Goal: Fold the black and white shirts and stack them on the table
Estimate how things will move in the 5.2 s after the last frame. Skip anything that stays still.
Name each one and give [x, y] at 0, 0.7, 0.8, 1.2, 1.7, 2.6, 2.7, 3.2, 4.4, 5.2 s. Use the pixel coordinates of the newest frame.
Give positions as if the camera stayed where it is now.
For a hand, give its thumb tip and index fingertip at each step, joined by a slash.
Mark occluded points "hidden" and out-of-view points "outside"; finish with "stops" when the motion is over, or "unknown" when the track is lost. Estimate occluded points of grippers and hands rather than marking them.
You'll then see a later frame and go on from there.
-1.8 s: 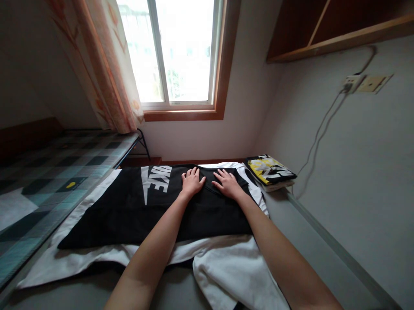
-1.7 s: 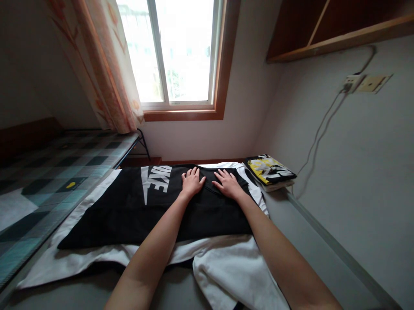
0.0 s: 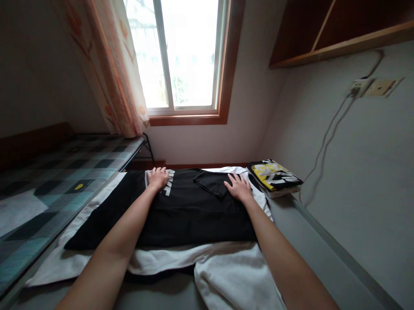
black Nike T-shirt: [173, 208] [176, 206] [177, 207] [176, 209] [178, 208] [180, 213] [180, 212] [178, 213] stops
left hand: [168, 172]/[166, 168] [150, 172]/[148, 172] [138, 174]/[139, 172] [123, 179]/[127, 176] [126, 182]/[130, 178] [107, 204]/[114, 198] [110, 204]/[116, 200] [99, 200]/[104, 196] [95, 205]/[101, 211] [111, 207]/[111, 202]
right hand: [225, 182]/[229, 174] [225, 182]/[229, 174] [225, 182]/[229, 174] [232, 178]/[232, 172] [234, 175]/[233, 173] [247, 194]/[242, 192] [248, 194]/[243, 192] [253, 191]/[249, 189] [253, 205]/[253, 209] [241, 212]/[242, 212]

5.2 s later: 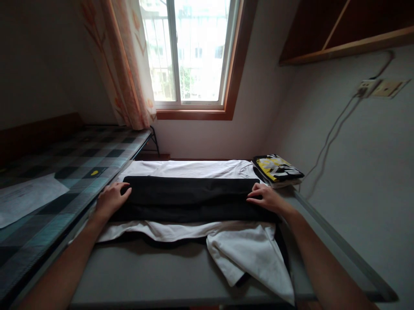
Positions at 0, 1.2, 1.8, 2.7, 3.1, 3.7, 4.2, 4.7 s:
left hand: [131, 189]/[129, 186] [121, 187]/[118, 187] [129, 186]/[123, 179] [160, 202]/[163, 201] [158, 199]/[160, 200] [154, 195]/[151, 183] [150, 193]/[146, 183] [149, 193]/[145, 183]
right hand: [247, 198]/[247, 199] [248, 194]/[249, 195] [254, 195]/[256, 196] [251, 192]/[246, 189] [249, 195]/[248, 195] [225, 196]/[224, 184] [223, 196]/[221, 182] [229, 196]/[227, 185]

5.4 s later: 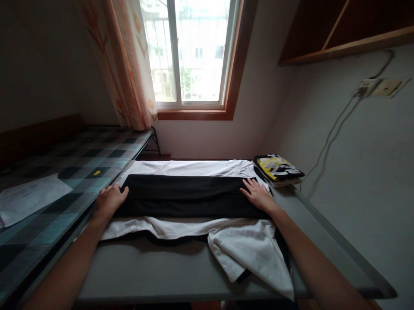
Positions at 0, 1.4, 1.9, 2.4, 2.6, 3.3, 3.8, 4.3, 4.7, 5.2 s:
black Nike T-shirt: [191, 196] [191, 197] [201, 197] [210, 197] stops

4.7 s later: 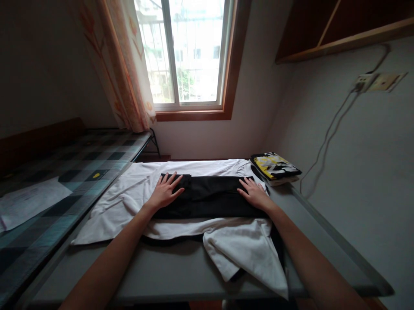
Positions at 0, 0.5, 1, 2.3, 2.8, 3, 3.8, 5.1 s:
black Nike T-shirt: [207, 196] [207, 197] [209, 196] [208, 195] [208, 196] [208, 196] [200, 195] [191, 196]
left hand: [184, 190]/[183, 177] [192, 201]/[195, 185] unknown

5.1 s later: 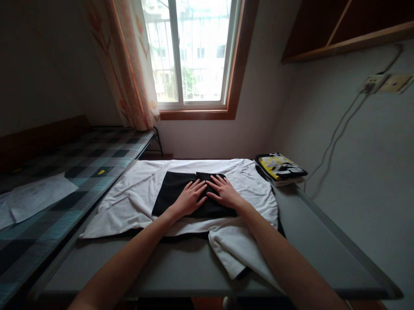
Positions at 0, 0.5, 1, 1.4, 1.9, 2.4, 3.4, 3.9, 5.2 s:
black Nike T-shirt: [195, 195] [195, 194] [195, 195] [195, 195] [196, 194] [196, 194] [210, 192] stops
left hand: [207, 199]/[209, 186] [205, 198]/[207, 187] [206, 200]/[207, 187] [210, 215]/[210, 190] [207, 204]/[208, 189] [207, 204]/[208, 189] [186, 181]/[181, 178] [184, 183]/[176, 188] [184, 184]/[175, 178]
right hand: [207, 194]/[206, 181] [206, 195]/[205, 182] [207, 195]/[206, 183] [210, 190]/[208, 183] [223, 182]/[229, 190] [219, 183]/[223, 188] [232, 183]/[237, 182] [235, 181]/[236, 184] [230, 176]/[233, 181]

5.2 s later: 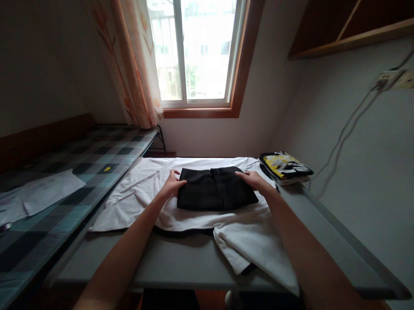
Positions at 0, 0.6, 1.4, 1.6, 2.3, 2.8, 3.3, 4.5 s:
black Nike T-shirt: [214, 189] [215, 184] [197, 188] [196, 185] [210, 175] [208, 174] [207, 178] [195, 178]
left hand: [189, 181]/[180, 175] [191, 177]/[185, 173] [193, 178]/[187, 174] [190, 179]/[180, 172] [214, 189]/[225, 186] [193, 187]/[202, 183] [185, 189]/[197, 186] [207, 193]/[209, 184]
right hand: [234, 174]/[238, 179] [233, 166]/[235, 165] [191, 171]/[189, 172] [210, 173]/[210, 174] [239, 171]/[236, 170] [224, 183]/[225, 179] [220, 185]/[226, 189] [218, 186]/[220, 188]

